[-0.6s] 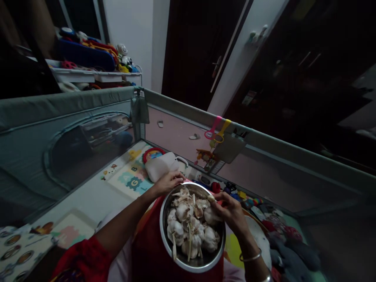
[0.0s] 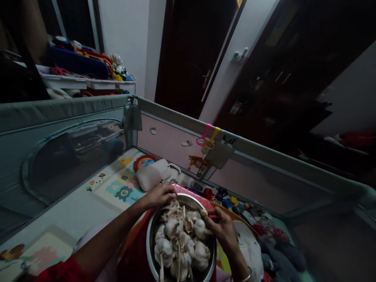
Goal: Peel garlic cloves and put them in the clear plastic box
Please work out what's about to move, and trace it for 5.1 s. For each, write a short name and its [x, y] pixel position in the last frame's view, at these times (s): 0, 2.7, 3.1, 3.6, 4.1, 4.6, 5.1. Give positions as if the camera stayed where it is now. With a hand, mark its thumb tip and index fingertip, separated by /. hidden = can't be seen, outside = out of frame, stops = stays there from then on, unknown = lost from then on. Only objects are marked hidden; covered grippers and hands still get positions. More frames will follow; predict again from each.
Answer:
steel bowl of garlic bulbs: [181, 240] [179, 247] [177, 253] [175, 257] [173, 257] [175, 255] [177, 254]
left hand: [175, 195]/[177, 199] [181, 191]/[184, 189] [178, 199]/[183, 197] [180, 198]/[184, 197] [201, 204]/[208, 203] [173, 203]/[177, 204] [175, 200]/[180, 198]

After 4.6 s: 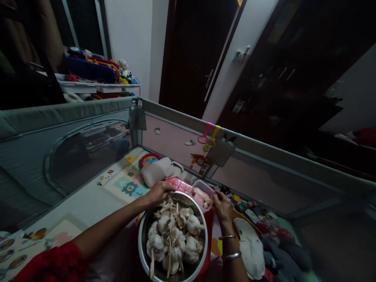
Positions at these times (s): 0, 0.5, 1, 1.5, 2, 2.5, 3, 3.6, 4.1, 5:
garlic clove: hidden hidden hidden hidden hidden hidden [190, 207] [191, 205] [190, 205] [197, 202]
left hand: [172, 193]/[176, 195] [174, 191]/[179, 190] [183, 210]/[187, 208] [187, 212]/[191, 206] [181, 207]/[183, 209] [177, 205]/[177, 209] [186, 199]/[190, 200] [187, 208]/[192, 205] [186, 209]/[192, 204] [184, 222]/[187, 212]
right hand: [215, 193]/[212, 191] [211, 197]/[209, 198] [185, 217]/[183, 218] [190, 204]/[186, 208] [182, 221]/[182, 216] [182, 219]/[180, 217] [189, 211]/[190, 204] [193, 202]/[193, 202] [189, 208]/[190, 199] [197, 198]/[195, 206]

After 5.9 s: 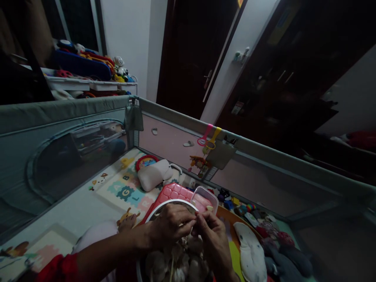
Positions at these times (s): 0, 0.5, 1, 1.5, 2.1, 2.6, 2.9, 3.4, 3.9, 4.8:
garlic clove: [196, 215] [194, 213] [205, 216] [200, 217] [197, 217] [192, 219] [201, 216] [196, 214] [195, 214] [193, 215]
left hand: [196, 221]/[196, 228] [194, 217]/[193, 222] [182, 205]/[182, 211] unknown
right hand: [196, 214]/[195, 224] [196, 213]/[194, 222] [206, 214]/[202, 214] [202, 210]/[204, 219] [193, 219]/[194, 220] [190, 222]/[189, 222] [205, 213]/[201, 213] [197, 216]/[195, 215] [193, 216]/[192, 217] [191, 220]/[189, 215]

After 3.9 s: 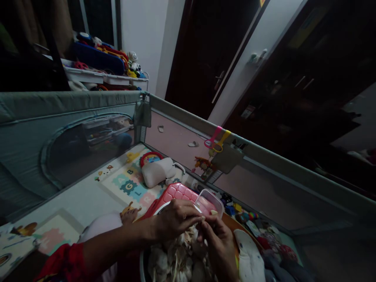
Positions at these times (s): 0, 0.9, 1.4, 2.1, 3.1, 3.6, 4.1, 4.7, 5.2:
garlic clove: [203, 219] [199, 219] [209, 214] [199, 220] [215, 216] [202, 219] [200, 226] [203, 223] [210, 220]
left hand: [202, 218]/[205, 220] [195, 216]/[197, 219] [191, 223]/[193, 223] [197, 219]/[202, 223] [191, 226]/[193, 230] [196, 219]/[202, 221] [196, 223]/[195, 227] [198, 217]/[198, 223] [189, 216]/[188, 220]
right hand: [200, 220]/[199, 221] [198, 224]/[196, 219] [209, 217]/[204, 210] [203, 227]/[195, 218] [213, 215]/[210, 216] [205, 221]/[202, 219] [201, 227]/[199, 228] [199, 224]/[201, 218] [212, 224]/[209, 215]

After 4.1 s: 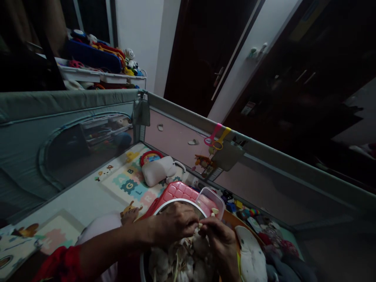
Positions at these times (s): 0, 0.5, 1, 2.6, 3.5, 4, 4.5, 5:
garlic clove: [200, 225] [203, 222] [211, 219] hidden hidden hidden hidden hidden
left hand: [196, 222]/[196, 226] [198, 217]/[199, 222] [189, 215]/[188, 218] [189, 211]/[194, 212] [184, 199]/[185, 200] [183, 210]/[186, 211] [196, 235]/[201, 227] [195, 234]/[200, 223]
right hand: [202, 226]/[199, 227] [200, 223]/[201, 217] [213, 223]/[209, 214] [205, 223]/[202, 223] [187, 240]/[184, 237] [195, 227]/[190, 228] [200, 222]/[196, 233] [200, 228]/[196, 232]

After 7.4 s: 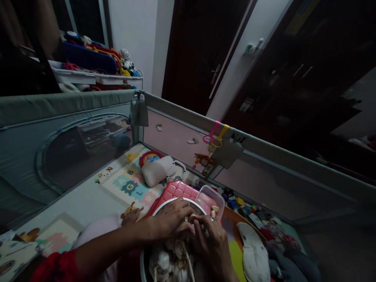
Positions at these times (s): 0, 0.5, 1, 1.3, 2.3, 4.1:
garlic clove: [190, 220] [195, 214] [198, 217] [199, 218] hidden hidden
left hand: [191, 226]/[194, 218] [193, 218]/[193, 222] [193, 216]/[196, 221] [189, 220]/[199, 218] [189, 200]/[193, 196] [200, 209]/[198, 204]
right hand: [197, 221]/[193, 222] [198, 222]/[191, 217] [203, 222]/[195, 219] [205, 218]/[201, 223] [193, 215]/[195, 227] unknown

